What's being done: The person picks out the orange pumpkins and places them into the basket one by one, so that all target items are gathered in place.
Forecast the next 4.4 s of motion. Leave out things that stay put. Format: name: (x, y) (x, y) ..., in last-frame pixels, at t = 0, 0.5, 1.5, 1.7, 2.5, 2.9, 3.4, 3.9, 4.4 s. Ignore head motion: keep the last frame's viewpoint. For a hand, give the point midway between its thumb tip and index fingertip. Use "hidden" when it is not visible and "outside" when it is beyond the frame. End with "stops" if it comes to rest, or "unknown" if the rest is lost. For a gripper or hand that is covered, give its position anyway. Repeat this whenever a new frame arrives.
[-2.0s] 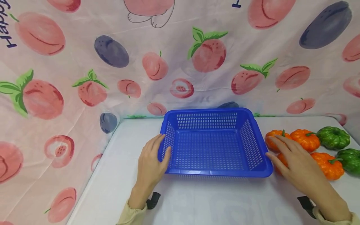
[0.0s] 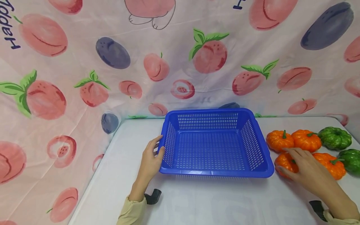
small orange pumpkin: (287, 166) (287, 166) (287, 163) (287, 162) (284, 152) (282, 148) (280, 143) (273, 142) (264, 145)
right hand: (281, 160) (282, 162) (280, 159) (280, 157) (277, 148) (276, 144) (275, 141) (266, 141) (255, 144)

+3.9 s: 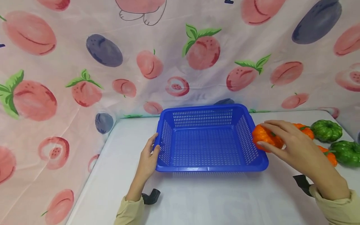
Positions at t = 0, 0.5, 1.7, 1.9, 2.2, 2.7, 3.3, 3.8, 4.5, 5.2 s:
small orange pumpkin: (267, 137) (258, 140) (240, 144) (238, 144) (236, 146) (234, 148) (233, 149) stops
right hand: (260, 136) (250, 139) (233, 142) (231, 143) (229, 145) (227, 147) (227, 149) (226, 150) (228, 148) (234, 143)

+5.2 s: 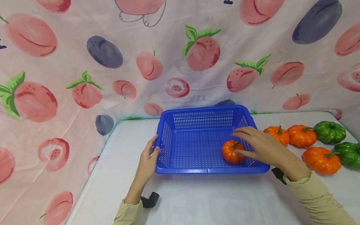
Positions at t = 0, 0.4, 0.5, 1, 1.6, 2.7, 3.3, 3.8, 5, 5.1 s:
right hand: (235, 145) (239, 141) (240, 141) (247, 138) (255, 134) (265, 131) (266, 133) (267, 133) (268, 137) (268, 137)

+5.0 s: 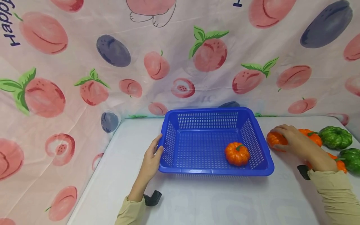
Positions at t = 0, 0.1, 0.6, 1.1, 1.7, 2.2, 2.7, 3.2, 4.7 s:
small orange pumpkin: (278, 141) (278, 141) (277, 138) (276, 135) (273, 130) (273, 128) (272, 125) (267, 123) (248, 121)
right hand: (272, 140) (272, 140) (271, 138) (270, 135) (268, 131) (267, 129) (265, 126) (260, 125) (241, 122)

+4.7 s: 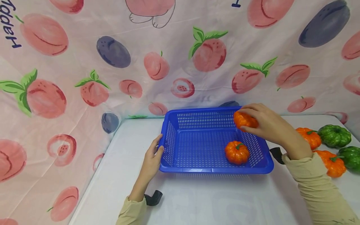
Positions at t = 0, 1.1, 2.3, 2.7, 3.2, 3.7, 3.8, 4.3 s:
small orange pumpkin: (246, 120) (236, 122) (230, 126) (229, 128) (229, 130) stops
right hand: (241, 121) (232, 122) (224, 126) (224, 127) stops

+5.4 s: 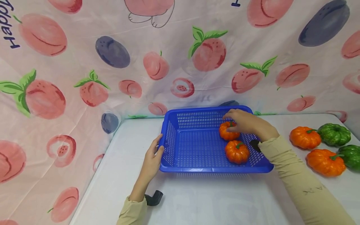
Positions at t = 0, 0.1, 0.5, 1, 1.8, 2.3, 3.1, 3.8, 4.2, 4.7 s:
right hand: (226, 125) (226, 124) (231, 123) (234, 124) (242, 126) (247, 128) (258, 132) (270, 135) (278, 140) (286, 146)

